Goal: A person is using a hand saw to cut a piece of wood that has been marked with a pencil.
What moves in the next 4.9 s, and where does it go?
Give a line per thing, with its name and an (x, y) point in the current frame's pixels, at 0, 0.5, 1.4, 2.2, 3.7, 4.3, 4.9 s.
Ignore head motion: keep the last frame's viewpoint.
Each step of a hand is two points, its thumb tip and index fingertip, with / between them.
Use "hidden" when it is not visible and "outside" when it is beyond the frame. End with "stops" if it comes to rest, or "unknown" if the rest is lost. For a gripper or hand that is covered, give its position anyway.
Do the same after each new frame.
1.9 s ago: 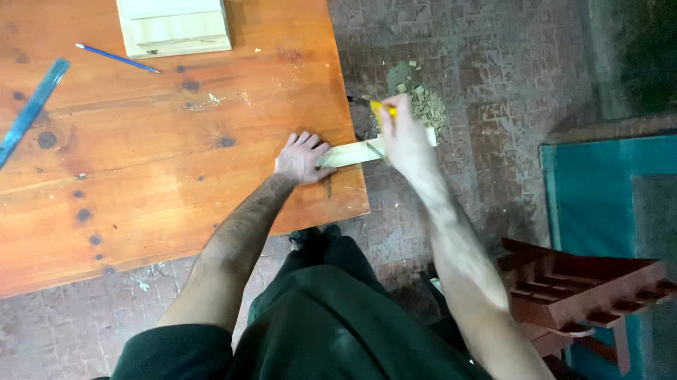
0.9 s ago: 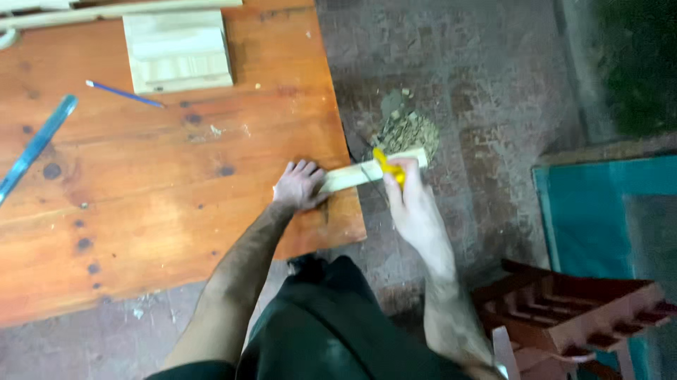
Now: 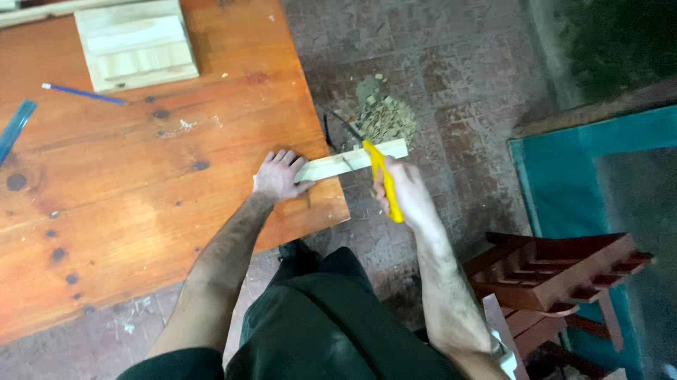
hacksaw with yellow handle: (368, 147) (362, 160) (357, 145) (369, 198) (345, 115) (354, 143) (359, 159)
narrow pale wooden slat: (333, 166) (334, 162) (332, 169) (335, 170) (325, 128) stops
left hand: (313, 183)/(307, 161) (312, 180)/(304, 158) (335, 183)/(328, 160) (337, 182)/(329, 163) (330, 143)/(322, 122) (326, 140)/(317, 120) (326, 137)/(316, 117)
right hand: (389, 157)/(381, 180) (380, 177)/(372, 207) (379, 164)/(365, 186) (389, 236)/(378, 259) (362, 148)/(354, 176) (369, 174)/(360, 197) (372, 190)/(360, 200)

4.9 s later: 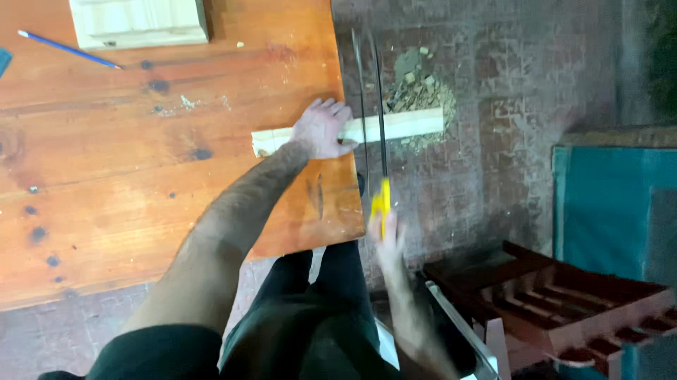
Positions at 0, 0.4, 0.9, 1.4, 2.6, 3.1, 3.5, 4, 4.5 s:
hacksaw with yellow handle: (385, 174) (381, 184) (378, 172) (380, 199) (374, 128) (377, 132) (382, 116) stops
right hand: (394, 212)/(377, 221) (390, 214)/(373, 240) (390, 209)/(372, 233) (391, 233)/(377, 257) (385, 175)/(369, 206) (390, 184)/(373, 215) (397, 165)/(382, 190) (390, 158)/(374, 187) (393, 157)/(377, 184)

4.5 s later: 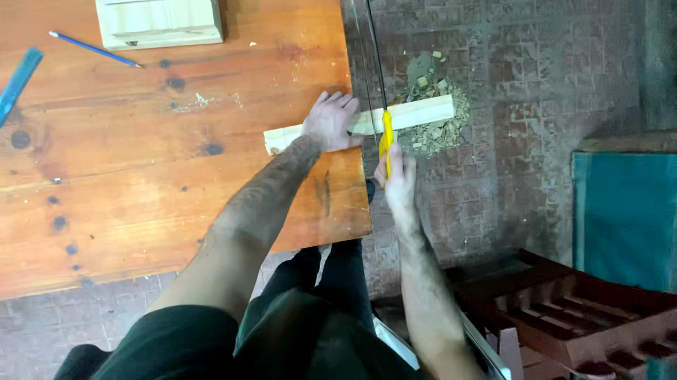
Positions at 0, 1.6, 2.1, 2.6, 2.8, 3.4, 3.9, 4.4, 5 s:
hacksaw with yellow handle: (386, 109) (394, 173) (391, 143) (389, 108) (399, 179) (385, 91) (385, 106) (389, 98) (378, 90)
right hand: (400, 149)/(384, 177) (405, 197)/(389, 221) (397, 183)/(401, 195) (402, 153)/(388, 181) (410, 201)/(400, 230) (399, 137)/(388, 156) (389, 139)/(381, 163) (405, 130)/(433, 96) (382, 108)/(389, 96)

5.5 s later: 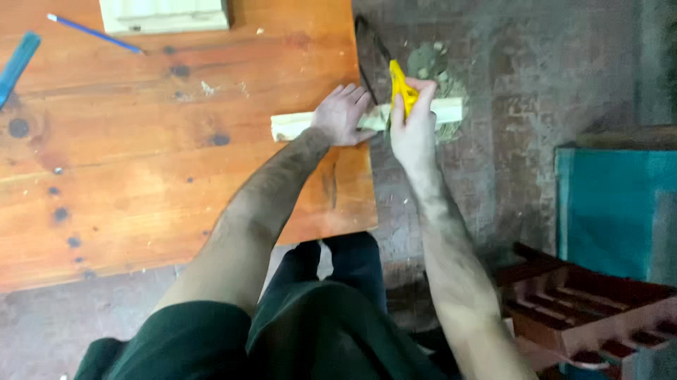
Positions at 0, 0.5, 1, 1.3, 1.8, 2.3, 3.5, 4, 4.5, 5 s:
hacksaw with yellow handle: (395, 65) (399, 69) (411, 97) (413, 106) (412, 123) (410, 127) (401, 107) (413, 96) (387, 63) (394, 68)
narrow pale wooden slat: (369, 118) (371, 116) (373, 114) (371, 117) (371, 113) (372, 112) (373, 107) (372, 106) (367, 107) (367, 103)
right hand: (404, 91)/(414, 77) (399, 85)/(412, 67) (411, 135)/(422, 116) (414, 143)/(425, 122) (405, 170)/(420, 145) (424, 177)/(425, 159) (415, 146)/(400, 161) (427, 139)/(427, 157) (390, 87)/(402, 90) (401, 98)/(407, 100)

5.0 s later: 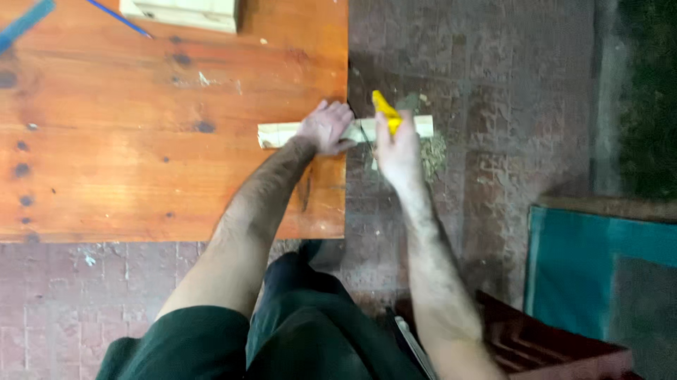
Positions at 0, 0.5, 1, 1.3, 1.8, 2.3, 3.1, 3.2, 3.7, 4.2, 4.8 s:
hacksaw with yellow handle: (377, 97) (401, 116) (374, 89) (381, 84) (371, 89) (369, 86) (389, 104) (372, 94) (372, 92) (379, 93) (398, 101)
right hand: (379, 123)/(385, 127) (418, 131)/(416, 117) (378, 75)/(377, 79) (381, 77)/(375, 83) (379, 93)/(377, 96) (373, 99)/(373, 98) (390, 114)/(385, 114) (371, 111)/(371, 107) (372, 100)/(372, 97) (382, 98)/(379, 99) (397, 112)/(392, 111)

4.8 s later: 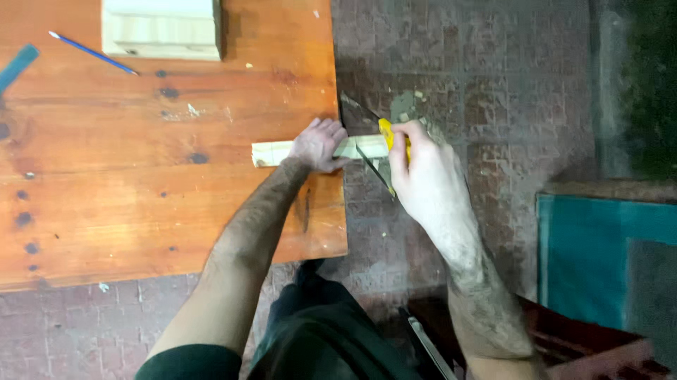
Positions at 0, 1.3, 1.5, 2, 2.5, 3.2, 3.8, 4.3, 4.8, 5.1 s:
hacksaw with yellow handle: (384, 126) (533, 157) (559, 189) (502, 204) (485, 198) (429, 212) (382, 198) (374, 187) (374, 199) (378, 197)
narrow pale wooden slat: (346, 148) (351, 146) (353, 148) (345, 157) (352, 171) (340, 174) (343, 168) stops
left hand: (350, 164)/(341, 141) (346, 160)/(344, 139) (345, 154)/(345, 144) (342, 159)/(341, 153) (354, 159)/(348, 166) (339, 190)/(334, 175) (337, 183)/(341, 158) (343, 182)/(341, 155) stops
right hand: (384, 138)/(379, 135) (561, 213)/(524, 242) (568, 256)/(530, 274) (521, 267)/(488, 288) (486, 270)/(453, 276) (418, 257)/(404, 270) (386, 243)/(382, 244) (379, 225)/(367, 241) (383, 240)/(367, 259) (376, 258)/(381, 242)

